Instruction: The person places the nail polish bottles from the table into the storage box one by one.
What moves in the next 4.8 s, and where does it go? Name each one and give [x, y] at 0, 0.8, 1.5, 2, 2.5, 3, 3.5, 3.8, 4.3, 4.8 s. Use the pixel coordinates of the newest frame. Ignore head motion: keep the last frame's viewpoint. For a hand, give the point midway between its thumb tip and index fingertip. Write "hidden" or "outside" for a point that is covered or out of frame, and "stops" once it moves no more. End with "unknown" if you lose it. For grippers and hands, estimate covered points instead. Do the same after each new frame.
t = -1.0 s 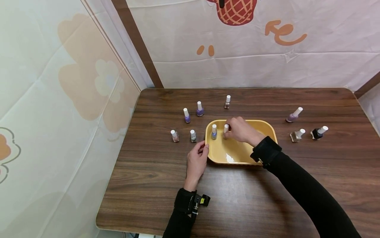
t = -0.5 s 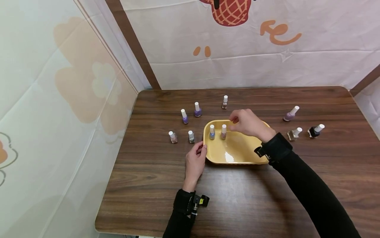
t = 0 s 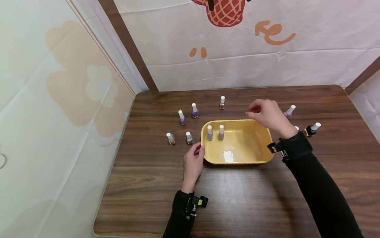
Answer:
right hand: [240, 112] [274, 115] [284, 126] [284, 130] stops

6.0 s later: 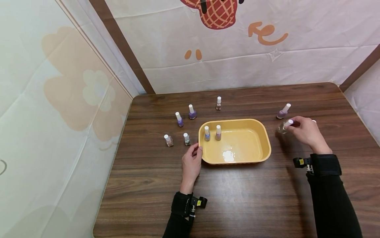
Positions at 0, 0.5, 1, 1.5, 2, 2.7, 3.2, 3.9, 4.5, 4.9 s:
clear glitter nail polish bottle with white cap: [285, 126] [283, 124] [281, 122] [277, 120] [270, 120] [255, 120] [246, 122] [239, 125] [235, 126] [234, 126]
right hand: [278, 125] [275, 123] [273, 121] [270, 119] [264, 119] [247, 120] [239, 122] [231, 125] [228, 125] [227, 126]

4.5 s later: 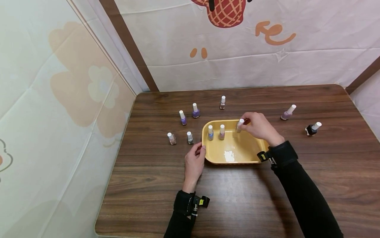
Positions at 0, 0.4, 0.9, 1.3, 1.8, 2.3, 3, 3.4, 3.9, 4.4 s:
clear glitter nail polish bottle with white cap: [240, 126] [239, 126] [237, 129] [236, 130] stops
right hand: [232, 125] [231, 125] [230, 128] [229, 129] stops

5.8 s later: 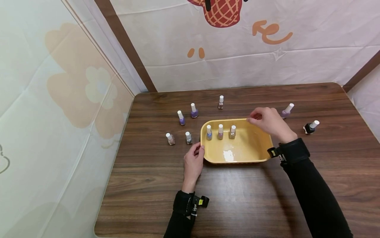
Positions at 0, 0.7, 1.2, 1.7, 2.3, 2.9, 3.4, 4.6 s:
right hand: [241, 119] [260, 112] [273, 113] [279, 113] [278, 113] stops

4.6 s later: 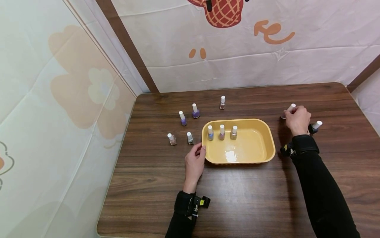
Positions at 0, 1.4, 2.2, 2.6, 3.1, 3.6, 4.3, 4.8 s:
mauve nail polish bottle with white cap: [289, 110] [289, 111] [289, 110] [287, 108] [286, 106] [283, 105] [280, 105] [274, 106]
right hand: [280, 110] [280, 111] [280, 109] [278, 107] [277, 105] [274, 103] [270, 104] [266, 105]

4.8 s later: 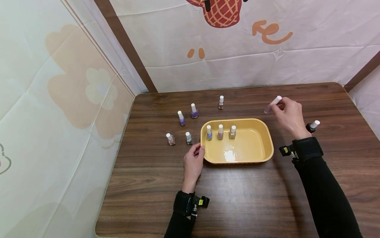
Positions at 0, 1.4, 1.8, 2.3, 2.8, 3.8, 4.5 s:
mauve nail polish bottle with white cap: [273, 105] [260, 110] [256, 112] [254, 115] [250, 117] [246, 122] [245, 125]
right hand: [264, 104] [253, 110] [249, 113] [243, 117] [241, 119] [238, 123] [237, 125]

